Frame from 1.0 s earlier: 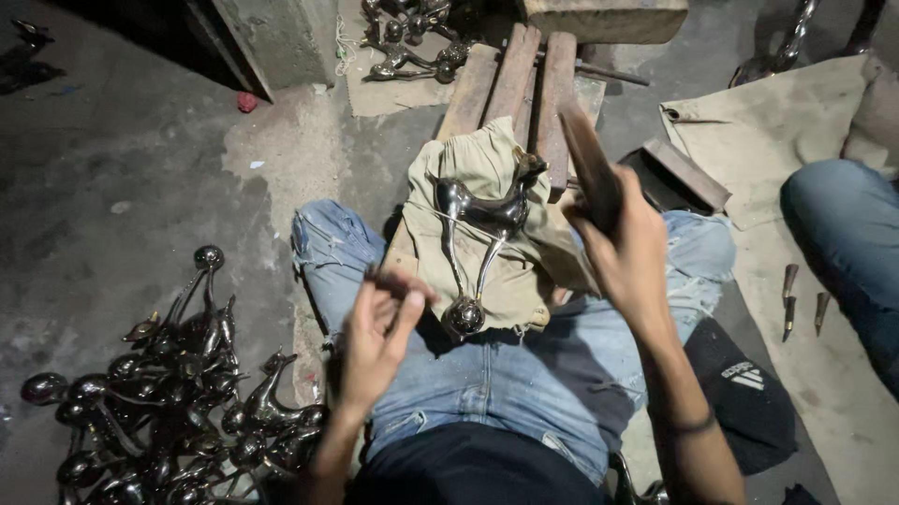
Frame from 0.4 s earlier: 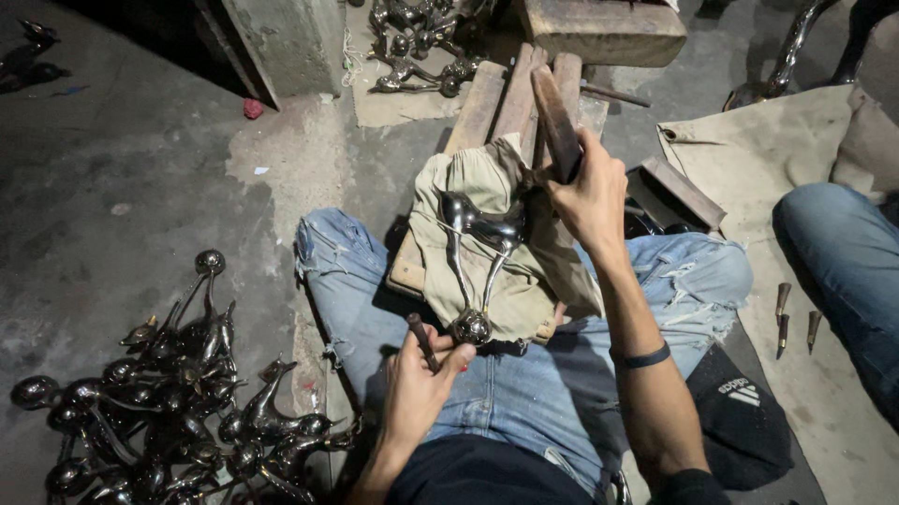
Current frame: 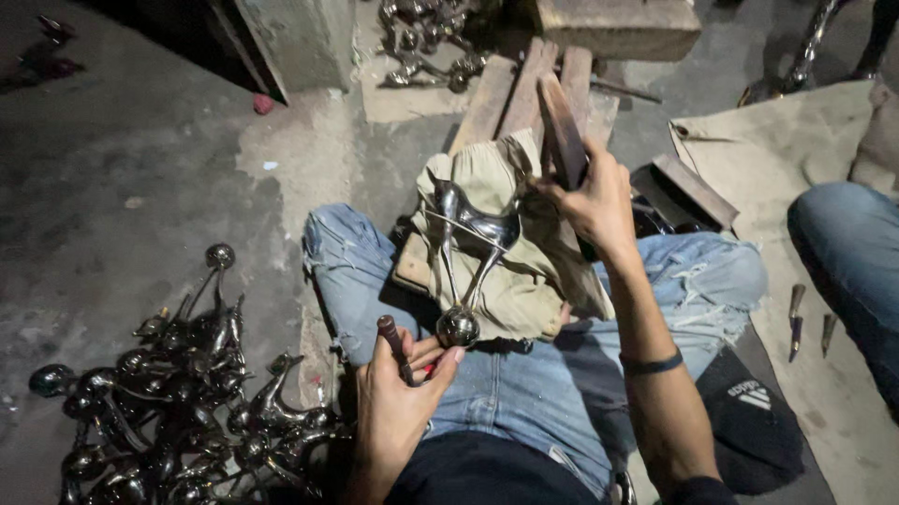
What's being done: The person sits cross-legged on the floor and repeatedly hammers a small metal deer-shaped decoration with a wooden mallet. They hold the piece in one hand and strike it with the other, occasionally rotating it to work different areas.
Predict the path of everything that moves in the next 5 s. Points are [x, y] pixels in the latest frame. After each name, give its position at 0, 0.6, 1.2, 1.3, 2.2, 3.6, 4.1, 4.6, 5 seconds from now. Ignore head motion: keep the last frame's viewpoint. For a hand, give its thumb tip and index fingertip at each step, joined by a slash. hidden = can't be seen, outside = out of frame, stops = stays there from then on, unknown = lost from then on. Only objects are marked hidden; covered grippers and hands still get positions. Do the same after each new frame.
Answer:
shiny metal deer figurine: [475, 234] [506, 236] [517, 242] stops
wooden mallet stick: [563, 132] [563, 159] [613, 195] [610, 213] [667, 331] [721, 349] [639, 342] [617, 337] [692, 343]
small metal chisel: [396, 349] [426, 348] [439, 350] [439, 349] [443, 319] [545, 357] [528, 340] [526, 349] [525, 358]
red marker pen: [412, 368] [446, 367] [461, 362] [461, 364] hidden hidden hidden hidden hidden
left hand: [453, 356]/[419, 353] [480, 361]/[450, 335] [493, 359]/[463, 331] [493, 359]/[463, 331] [449, 339]/[450, 314] [489, 356]/[542, 341] [496, 351]/[533, 327] [484, 356]/[519, 333] [485, 363]/[516, 343]
right hand: [541, 186]/[570, 152] [553, 213]/[596, 153] [586, 233]/[614, 208] [582, 247]/[607, 225] [620, 321]/[649, 318] [657, 348]/[678, 319] [638, 373]/[643, 318] [632, 353]/[639, 313] [635, 352]/[659, 296]

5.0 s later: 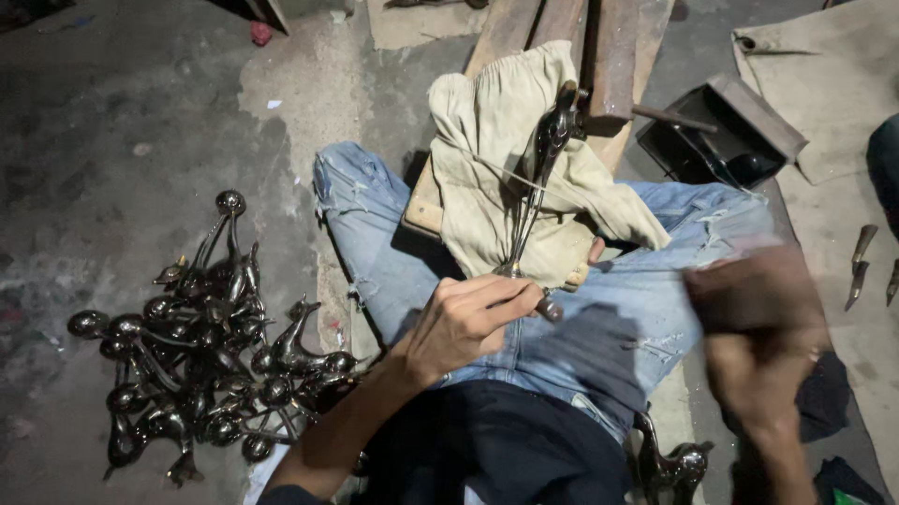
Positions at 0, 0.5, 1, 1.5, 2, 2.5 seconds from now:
wooden mallet stick: [744, 292] [772, 282] [646, 292] [636, 307] [750, 256] [761, 206]
small metal chisel: [544, 306] [560, 294] [558, 298] [553, 302] [483, 254] [489, 279]
left hand: [500, 311]/[534, 290] [504, 297]/[549, 278] [503, 302]/[550, 285] [500, 305]/[543, 290] [503, 279]/[506, 270] [500, 288]/[516, 269]
right hand: [672, 301]/[709, 236] [720, 305]/[733, 233] [677, 316]/[668, 257] [680, 330]/[687, 271] [681, 274]/[707, 263] [635, 235]/[668, 175]

